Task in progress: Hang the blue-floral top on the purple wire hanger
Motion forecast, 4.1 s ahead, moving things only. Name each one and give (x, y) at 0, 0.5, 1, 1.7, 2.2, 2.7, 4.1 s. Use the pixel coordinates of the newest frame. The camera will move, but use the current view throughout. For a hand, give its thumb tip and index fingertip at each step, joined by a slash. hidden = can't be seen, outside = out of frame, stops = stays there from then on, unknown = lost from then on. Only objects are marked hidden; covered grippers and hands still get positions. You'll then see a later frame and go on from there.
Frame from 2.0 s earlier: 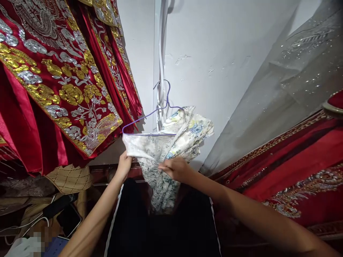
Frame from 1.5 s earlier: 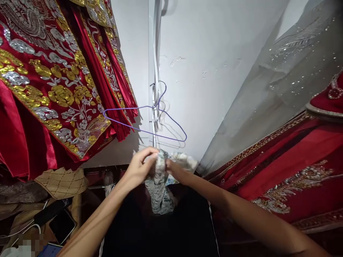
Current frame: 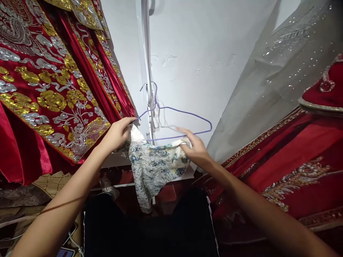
blue-floral top: (153, 164) (170, 155) (156, 162) (149, 187) (116, 215) (127, 172) (137, 156)
purple wire hanger: (163, 123) (158, 119) (152, 121) (127, 156) (96, 196) (125, 120) (146, 121)
left hand: (130, 128)/(137, 119) (119, 118)/(120, 123) (119, 122)/(119, 126) (136, 125)/(141, 132) (156, 152)/(161, 145) unknown

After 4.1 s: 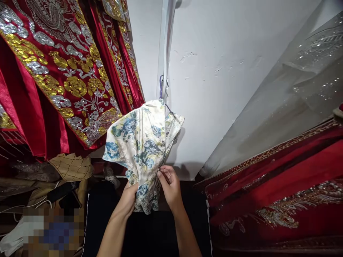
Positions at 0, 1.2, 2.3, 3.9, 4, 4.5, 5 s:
blue-floral top: (145, 150) (151, 153) (161, 153) (161, 155) (164, 159) (155, 197) (149, 167)
left hand: (146, 180)/(142, 169) (146, 179)/(144, 170) (161, 181)/(161, 182) (128, 155)/(130, 159) (134, 159)/(133, 161) (153, 168)/(156, 165) (129, 170)/(127, 173)
right hand: (159, 173)/(161, 171) (175, 175)/(172, 180) (165, 170)/(163, 179) (164, 163)/(160, 170) (166, 165)/(164, 173) (153, 177)/(149, 177) (167, 129)/(168, 125)

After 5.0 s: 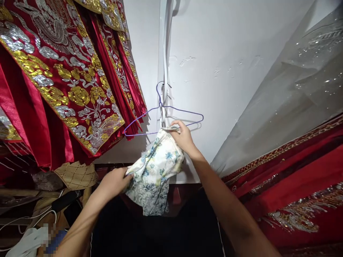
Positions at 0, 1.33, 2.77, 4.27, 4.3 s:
blue-floral top: (154, 171) (160, 165) (165, 156) (161, 174) (161, 175)
purple wire hanger: (163, 118) (167, 119) (166, 117) (157, 140) (158, 142)
left hand: (133, 176)/(132, 179) (139, 124)/(143, 120) (126, 133)/(127, 135) (150, 132)/(152, 132) (153, 133)/(154, 133)
right hand: (171, 132)/(171, 128) (189, 141)/(188, 120) unknown

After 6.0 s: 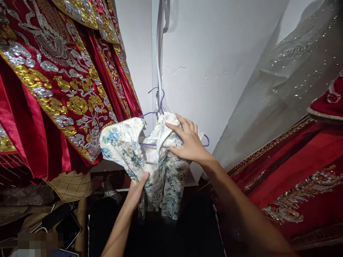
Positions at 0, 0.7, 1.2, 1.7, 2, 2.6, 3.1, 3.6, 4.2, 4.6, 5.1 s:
blue-floral top: (153, 163) (151, 163) (154, 161) (156, 158) (155, 154) (152, 156) (180, 177) (162, 196) (161, 178) (171, 173) (160, 167)
purple wire hanger: (158, 127) (164, 126) (164, 126) (164, 126) (164, 126) (164, 126) (164, 126) (164, 126) (164, 126) (164, 126) (177, 126)
left hand: (145, 171)/(141, 166) (156, 190)/(150, 179) (151, 190)/(139, 179) (163, 189)/(165, 191) (159, 169)/(162, 162) (105, 129)/(110, 129) (156, 165)/(157, 167) (158, 157)/(160, 155) (152, 188)/(150, 191) (140, 173)/(145, 172) (123, 139)/(131, 133)
right hand: (170, 145)/(166, 126) (161, 179)/(163, 183) (160, 187)/(161, 197) (174, 135)/(172, 141) (171, 127)/(168, 134) (164, 152)/(164, 159) (198, 175)/(198, 183) (160, 171)/(158, 170) (169, 142)/(166, 144) (186, 139)/(181, 139) (182, 145)/(181, 147)

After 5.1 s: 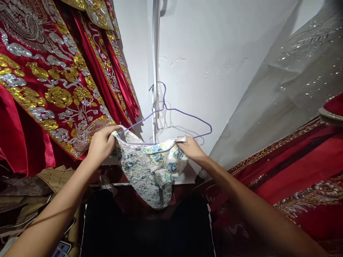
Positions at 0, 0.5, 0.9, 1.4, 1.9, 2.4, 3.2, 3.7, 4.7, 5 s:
blue-floral top: (152, 166) (149, 175) (163, 170) (171, 154) (156, 163) (163, 161) (154, 168) (166, 203) (102, 170) (143, 160)
purple wire hanger: (165, 125) (163, 127) (162, 124) (161, 121) (156, 123) (162, 115) (154, 113) (163, 148) (122, 116) (143, 105)
left hand: (114, 136)/(123, 130) (130, 123)/(137, 121) (131, 123)/(137, 123) (134, 125)/(136, 125) (127, 119)/(130, 127) (148, 107)/(145, 113) (156, 105)/(152, 111) (168, 135)/(161, 136) unknown
right hand: (176, 144)/(175, 147) (184, 153)/(188, 129) (205, 141)/(208, 129) unknown

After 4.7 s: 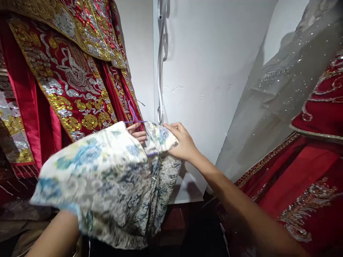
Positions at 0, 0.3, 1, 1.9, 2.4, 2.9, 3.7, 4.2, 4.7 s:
blue-floral top: (121, 182) (154, 172) (149, 172) (154, 175) (165, 169) (162, 170) (157, 166) (161, 166) (155, 166)
purple wire hanger: (140, 134) (155, 125) (162, 137) stops
right hand: (163, 146)/(162, 125) (173, 137)/(176, 117) (163, 190)/(162, 187) (170, 195)/(168, 202) (165, 206)/(165, 217) (168, 207)/(164, 216) (167, 144)/(163, 149) (163, 150)/(161, 156) (165, 180)/(163, 189)

